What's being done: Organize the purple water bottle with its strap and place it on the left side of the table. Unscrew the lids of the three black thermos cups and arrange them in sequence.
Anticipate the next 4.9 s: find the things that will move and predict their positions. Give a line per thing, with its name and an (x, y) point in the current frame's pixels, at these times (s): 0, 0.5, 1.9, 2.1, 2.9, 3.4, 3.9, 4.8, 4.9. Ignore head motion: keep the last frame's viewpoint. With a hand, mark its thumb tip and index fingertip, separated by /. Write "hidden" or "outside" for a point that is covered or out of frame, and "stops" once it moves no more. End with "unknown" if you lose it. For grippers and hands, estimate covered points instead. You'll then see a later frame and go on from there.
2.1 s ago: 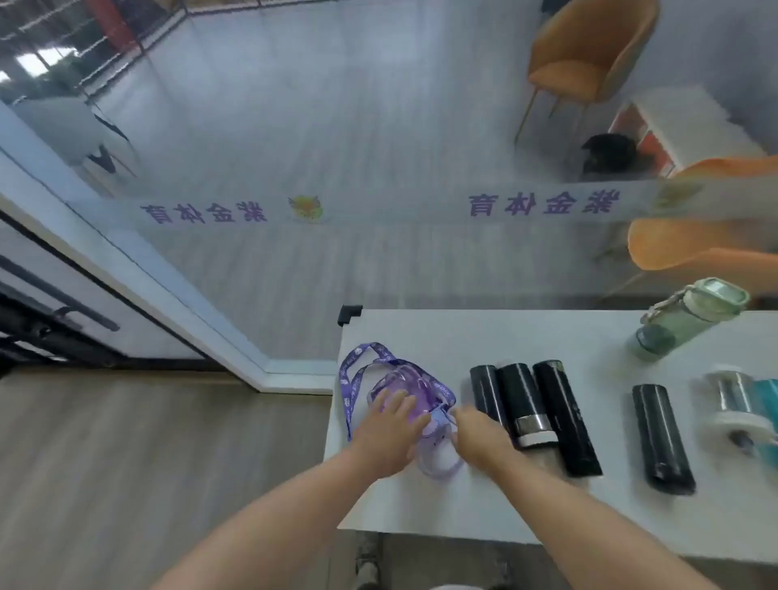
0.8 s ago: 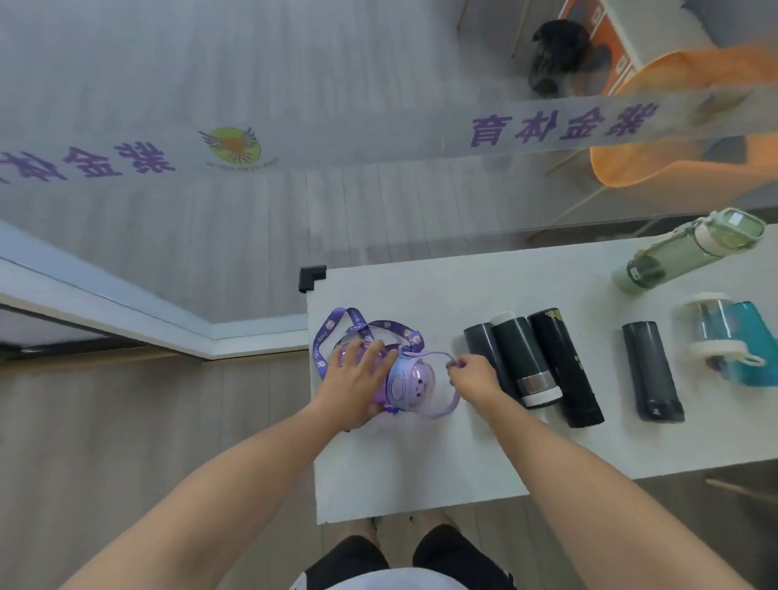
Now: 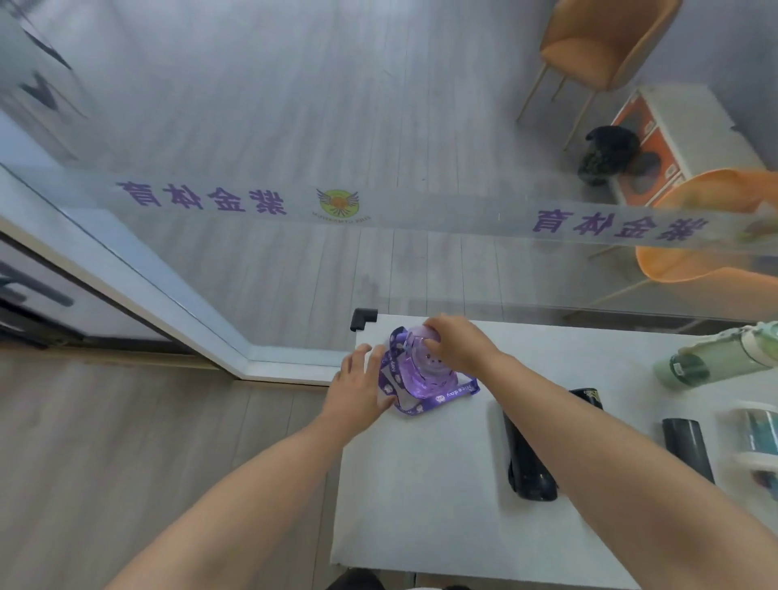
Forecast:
purple water bottle with strap: (424, 366) (433, 366) (391, 332) (398, 334) stops
dark gray flip-lid thermos: (528, 468) (528, 468) (528, 468) (528, 468) (539, 445) (518, 425) (492, 363) (508, 328) (506, 329)
left hand: (397, 396)/(380, 347) (420, 384)/(432, 336) (428, 359)/(437, 346) (457, 383)/(473, 383) (533, 509)/(518, 469) (532, 469)/(505, 442) (487, 364)/(486, 339) (516, 342)/(503, 308) (515, 343)/(503, 307)
right hand: (432, 341)/(434, 342) (450, 375)/(454, 339) (495, 364)/(498, 370) (569, 401)/(576, 414) (563, 503)/(540, 471) (532, 465)/(527, 437) (497, 352)/(497, 343) (568, 378)/(582, 389) (571, 381)/(586, 391)

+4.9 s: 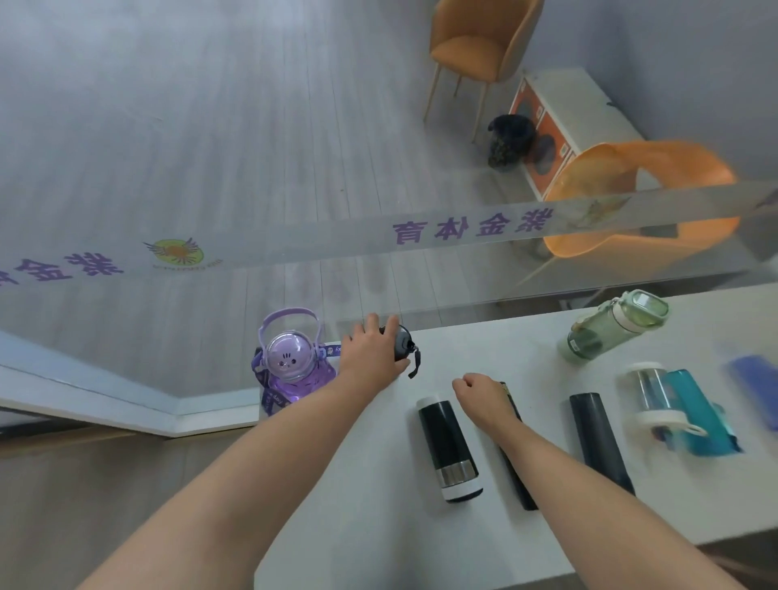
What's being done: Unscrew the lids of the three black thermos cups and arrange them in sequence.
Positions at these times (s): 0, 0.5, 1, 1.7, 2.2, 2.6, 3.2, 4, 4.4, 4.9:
dark thermos with silver band: (449, 448) (449, 448) (419, 449) (480, 435) (466, 386) (467, 378) (460, 381) stops
tall black thermos with gold pattern: (517, 468) (517, 468) (517, 468) (517, 468) (517, 468) (517, 468) (517, 468) (646, 462) (607, 443) (587, 441)
left hand: (406, 359)/(390, 323) (435, 417)/(432, 399) (445, 488)/(416, 446) (505, 447)/(458, 424) (470, 378)/(452, 378) (471, 375)/(451, 359) (521, 462)/(515, 444) (602, 469)/(572, 447) (581, 427)/(545, 404) (595, 434)/(568, 407)
right hand: (464, 386)/(475, 395) (473, 405)/(480, 417) (510, 447)/(517, 451) (516, 461)/(488, 428) (489, 385)/(480, 376) (489, 374)/(484, 370) (553, 438)/(567, 452) (584, 442)/(567, 430) (583, 403)/(572, 426) (592, 413)/(582, 427)

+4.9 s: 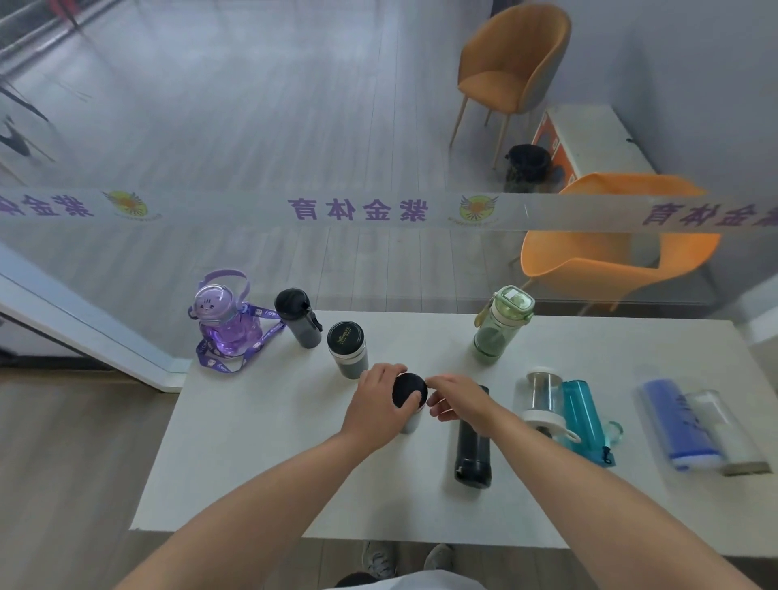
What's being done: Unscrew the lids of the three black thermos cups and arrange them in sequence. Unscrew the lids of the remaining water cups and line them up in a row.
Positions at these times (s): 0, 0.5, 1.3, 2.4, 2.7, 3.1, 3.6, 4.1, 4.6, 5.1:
dark gray bottle with black lid: (473, 445) (473, 445) (476, 436) (467, 424) stops
clear cup with white lid: (543, 403) (543, 403) (543, 403) (552, 399) (537, 402) (536, 400) (546, 424) stops
teal water bottle: (585, 421) (585, 421) (585, 421) (585, 421) (585, 421) (585, 421) (585, 421) (585, 421) (619, 419) (624, 430)
left hand: (416, 393)/(406, 370) (490, 441)/(490, 435) (489, 473)/(478, 454) (574, 449)/(576, 438) (552, 430)/(531, 409) (553, 428)/(541, 414) (576, 443)/(558, 411) (638, 449)/(638, 434) (648, 465)/(619, 437) (654, 458)/(627, 435)
right hand: (427, 379)/(424, 394) (514, 419)/(512, 422) (501, 461)/(493, 440) (575, 433)/(572, 428) (571, 425)/(566, 405) (559, 426)/(564, 408) (578, 429)/(570, 419) (642, 433)/(638, 439) (657, 463)/(641, 427) (661, 456)/(644, 425)

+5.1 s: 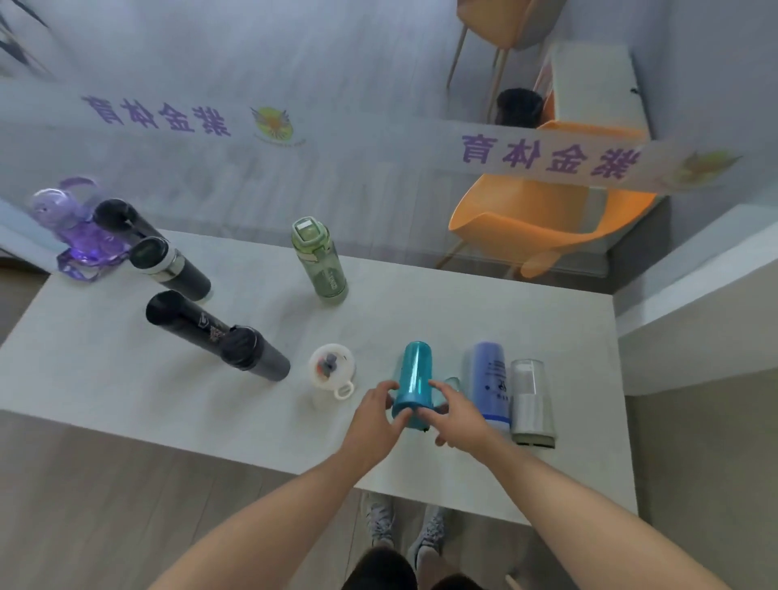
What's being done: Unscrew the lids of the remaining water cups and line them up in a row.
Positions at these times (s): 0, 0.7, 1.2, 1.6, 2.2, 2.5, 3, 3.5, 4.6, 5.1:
teal water bottle: (415, 382) (396, 384) stops
blue-lavender bottle: (490, 386) (490, 386) (487, 386) (472, 379) (470, 396) (474, 389) (451, 387) stops
clear bottle with gray lid: (531, 403) (531, 403) (531, 403) (531, 403) (531, 403) (531, 403) (531, 403) (495, 395) (539, 401) (550, 415)
left hand: (411, 408)/(399, 384) (393, 390)/(397, 371) (460, 404)/(464, 403) (462, 428)/(456, 393) (481, 416)/(464, 391) (479, 394)/(472, 369) (491, 419)/(492, 413) (479, 457)/(474, 431) (544, 417)/(544, 395) (547, 416)/(545, 399)
right hand: (417, 407)/(430, 379) (415, 382)/(413, 388) (489, 414)/(493, 399) (485, 427)/(489, 394) (486, 415)/(490, 395) (489, 399)/(488, 391) (509, 406)/(505, 408) (526, 446)/(506, 423) (563, 410)/(560, 397) (587, 403)/(584, 403)

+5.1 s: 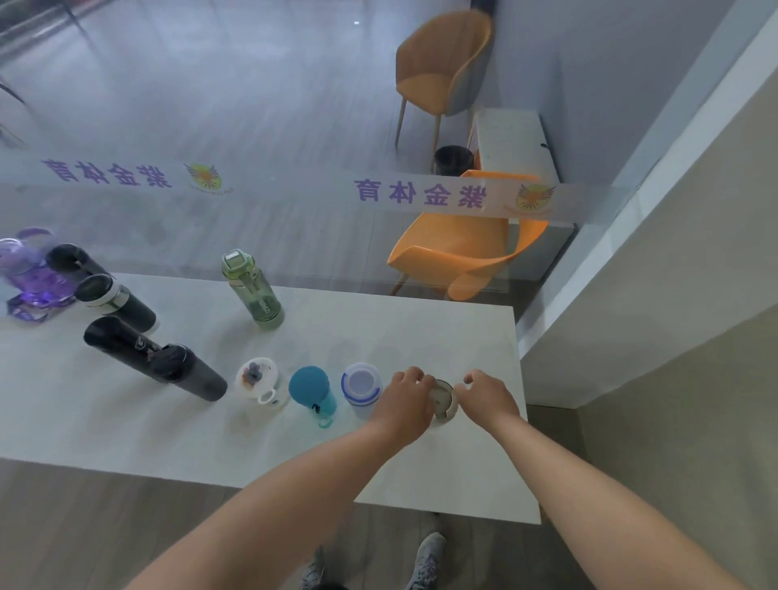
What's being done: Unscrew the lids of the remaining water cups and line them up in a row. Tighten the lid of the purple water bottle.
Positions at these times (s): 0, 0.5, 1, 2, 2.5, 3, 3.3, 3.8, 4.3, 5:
purple water bottle with strap: (34, 275) (34, 275) (34, 275) (28, 275) (51, 284) (48, 298) (42, 294) (39, 291) (49, 298) (45, 297)
left hand: (427, 396)/(429, 384) (227, 353)/(241, 340) outside outside outside outside outside outside outside outside
right hand: (461, 383)/(465, 386) (279, 319)/(284, 336) (16, 307)/(13, 320) outside outside/(2, 239) outside outside/(13, 235) outside outside/(15, 252) outside

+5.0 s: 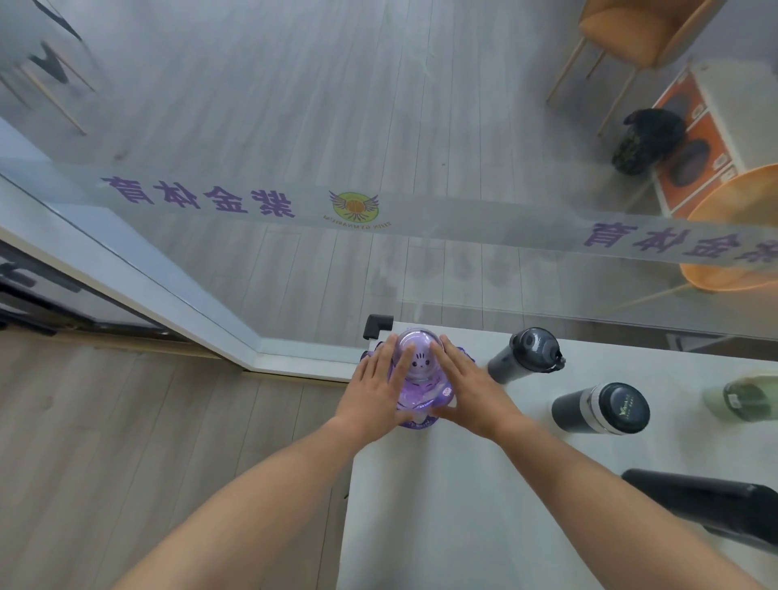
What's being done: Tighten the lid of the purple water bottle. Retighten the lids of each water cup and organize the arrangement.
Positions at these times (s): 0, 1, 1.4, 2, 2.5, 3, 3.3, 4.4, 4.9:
purple water bottle with strap: (419, 375) (412, 341) (411, 343) (413, 347) (409, 345) (411, 345) (410, 341) (431, 348) (438, 349)
dark gray flip-lid thermos: (526, 355) (526, 355) (526, 355) (526, 355) (526, 355) (526, 355) (526, 355) (503, 345) (499, 342)
left hand: (423, 409)/(407, 342) (396, 377)/(402, 311) (389, 373)/(399, 314) (391, 376)/(401, 315) (390, 301)/(379, 296) (409, 358)/(400, 319) (401, 345)/(399, 310) (411, 353)/(424, 326) (436, 343)/(440, 316)
right hand: (423, 407)/(434, 337) (435, 374)/(430, 313) (434, 374)/(435, 321) (424, 381)/(442, 326) (449, 305)/(445, 321) (418, 354)/(433, 328) (416, 346)/(430, 324) (515, 361)/(504, 318) (512, 359)/(499, 309)

